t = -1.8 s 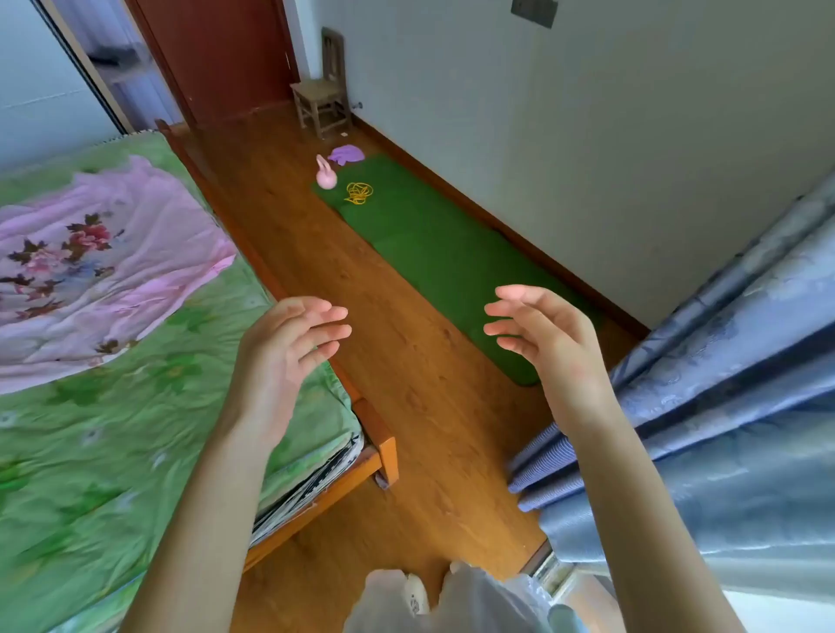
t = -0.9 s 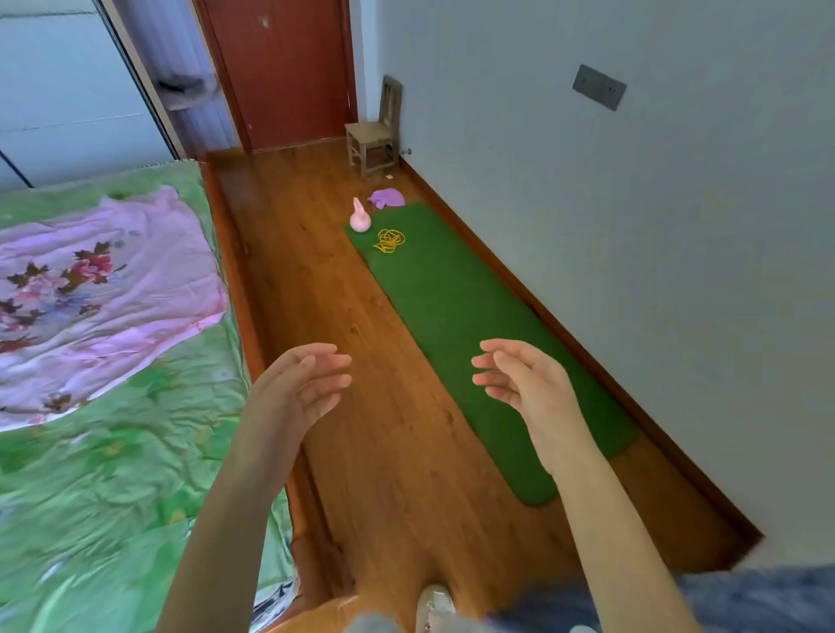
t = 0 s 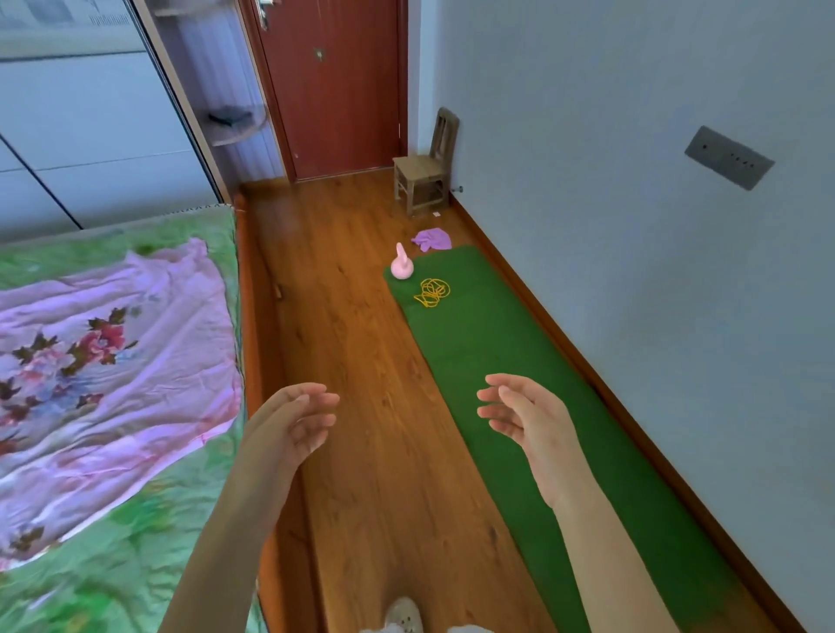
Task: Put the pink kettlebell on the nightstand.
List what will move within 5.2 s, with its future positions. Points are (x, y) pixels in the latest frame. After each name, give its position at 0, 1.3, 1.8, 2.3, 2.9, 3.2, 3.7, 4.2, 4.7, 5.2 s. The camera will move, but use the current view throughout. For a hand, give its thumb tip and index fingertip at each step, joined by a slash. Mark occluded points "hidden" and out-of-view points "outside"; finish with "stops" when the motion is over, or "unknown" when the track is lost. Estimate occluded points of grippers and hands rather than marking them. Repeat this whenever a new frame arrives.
left hand: (307, 395)/(327, 389) (282, 178)/(294, 172) (256, 128)/(266, 123) (269, 116)/(277, 114) (305, 65)/(309, 76) (330, 77)/(337, 77) (366, 74)/(371, 76) (385, 122)/(389, 123) (392, 186)/(396, 188) (393, 226)/(397, 226)
right hand: (501, 392)/(482, 382) (394, 161)/(383, 159) (348, 132)/(340, 130) (348, 115)/(341, 112) (374, 89)/(368, 85) (385, 89)/(381, 85) (397, 92)/(395, 87) (407, 143)/(407, 141) (410, 204)/(411, 202) (408, 241)/(412, 243)

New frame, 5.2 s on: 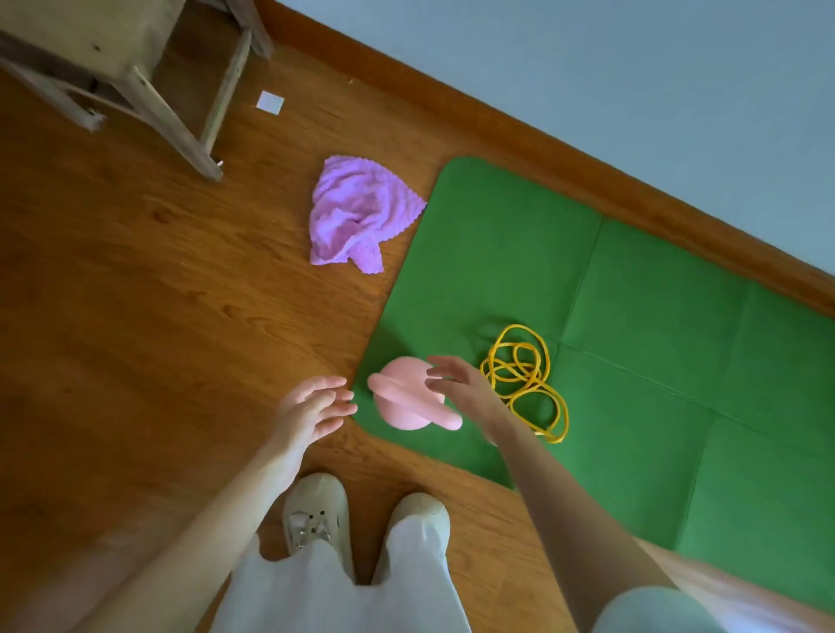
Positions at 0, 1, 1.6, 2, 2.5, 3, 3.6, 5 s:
pink kettlebell: (411, 394) (412, 404) (516, 472) hidden hidden hidden hidden hidden
left hand: (333, 392)/(348, 383) (314, 401)/(328, 393) (295, 476)/(321, 465) unknown
right hand: (426, 383)/(423, 363) (396, 418)/(405, 427) (514, 447)/(562, 500) unknown

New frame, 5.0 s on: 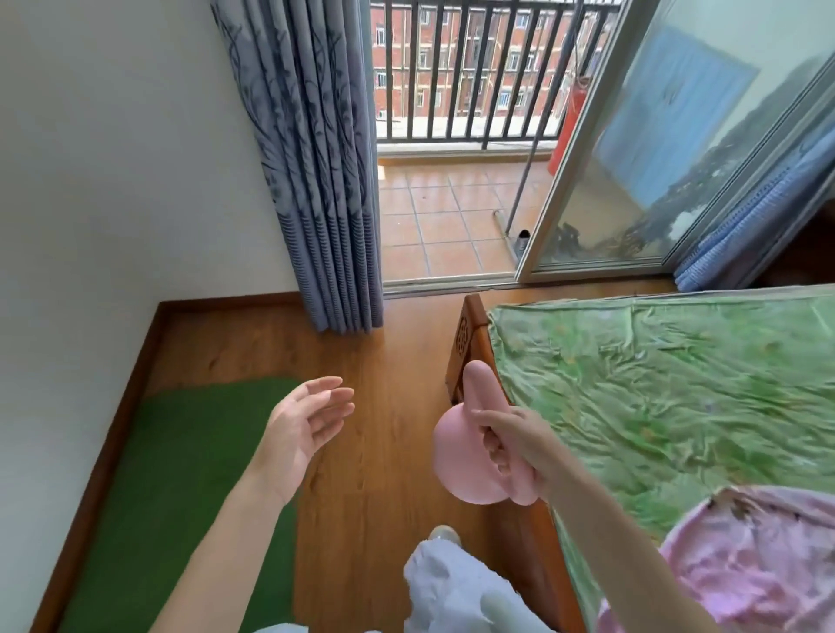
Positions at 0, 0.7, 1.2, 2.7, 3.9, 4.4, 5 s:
pink kettlebell: (480, 444) (491, 255) (475, 179) (586, 117) (744, 144) (799, 141) outside
left hand: (328, 391)/(345, 381) (375, 218)/(386, 214) (383, 135)/(394, 133) (572, 94)/(577, 95) (716, 114)/(724, 114) (781, 116)/(788, 116) (831, 122)/outside
right hand: (468, 412)/(483, 433) (485, 242)/(493, 240) (478, 173)/(481, 168) (592, 115)/(594, 114) (748, 139)/(750, 141) (802, 140)/(807, 138) outside

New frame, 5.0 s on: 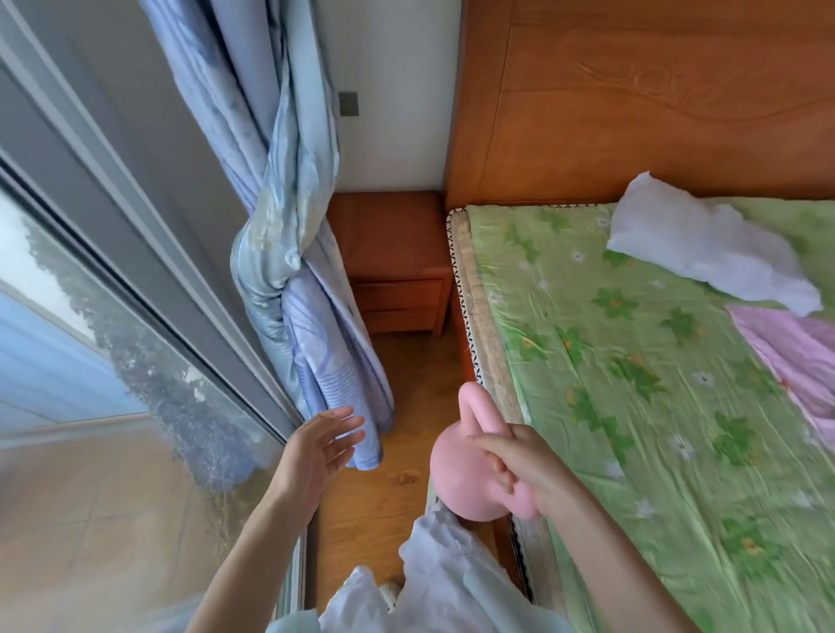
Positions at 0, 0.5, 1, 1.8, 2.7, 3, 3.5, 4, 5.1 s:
pink kettlebell: (478, 462) (503, 302) (480, 232) (406, 159) (359, 144) (342, 162) (327, 180) (315, 177) (318, 182)
left hand: (342, 414)/(356, 410) (395, 281)/(409, 279) (392, 214)/(405, 207) (312, 192)/(320, 183) (302, 181)/(304, 171) (290, 157)/(292, 148) (286, 156)/(289, 151) (288, 165)/(291, 160) (305, 154)/(308, 147)
right hand: (470, 440)/(480, 450) (495, 291)/(501, 287) (472, 225)/(480, 221) (398, 153)/(403, 147) (353, 136)/(354, 142) (339, 159)/(340, 164) (326, 175)/(326, 179) (317, 172)/(317, 177) (332, 141)/(325, 145)

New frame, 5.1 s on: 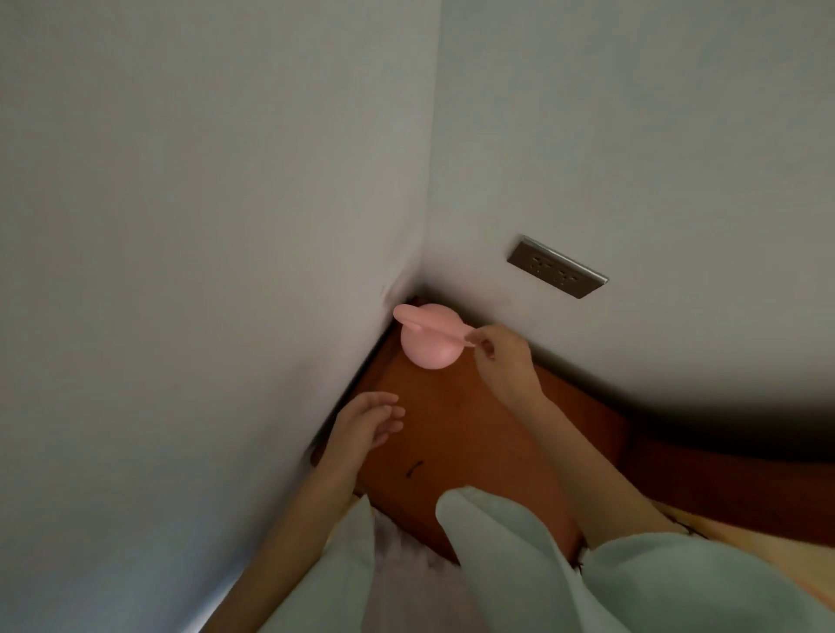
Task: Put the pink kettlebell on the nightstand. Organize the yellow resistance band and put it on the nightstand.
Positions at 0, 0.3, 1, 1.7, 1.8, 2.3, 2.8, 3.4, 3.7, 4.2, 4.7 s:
left hand: (388, 408)/(401, 399) (395, 422)/(409, 415) (629, 532)/(657, 525) outside outside unknown
right hand: (481, 346)/(466, 336) (533, 391)/(517, 372) outside outside outside unknown

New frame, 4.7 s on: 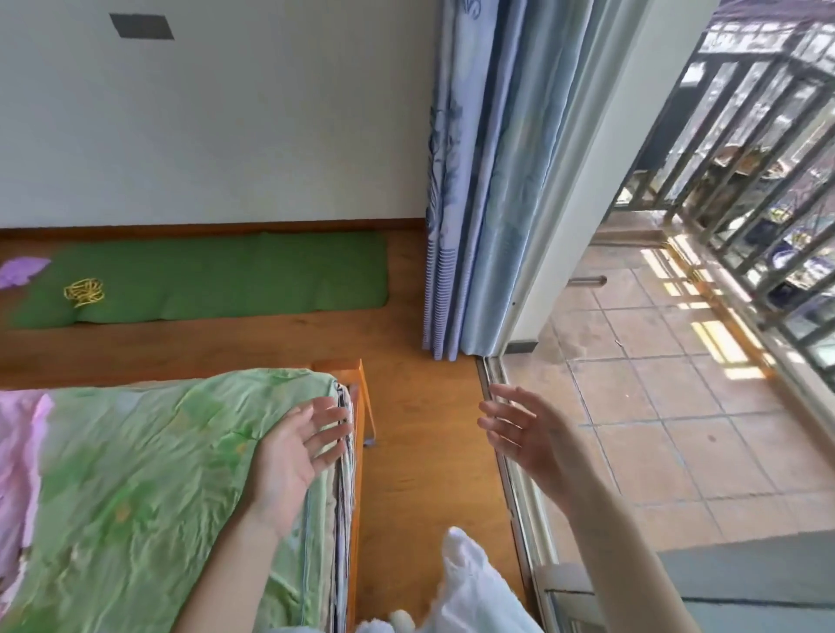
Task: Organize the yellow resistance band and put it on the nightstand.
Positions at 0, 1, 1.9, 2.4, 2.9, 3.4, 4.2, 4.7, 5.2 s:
left hand: (316, 408)/(339, 400) (314, 217)/(324, 206) (218, 131)/(219, 125) (183, 140)/(183, 132) (38, 134)/(40, 126) outside outside outside outside
right hand: (509, 395)/(486, 389) (416, 182)/(404, 186) (278, 99)/(271, 107) (229, 100)/(225, 109) (109, 97)/(102, 105) (20, 107)/(14, 117) outside outside outside

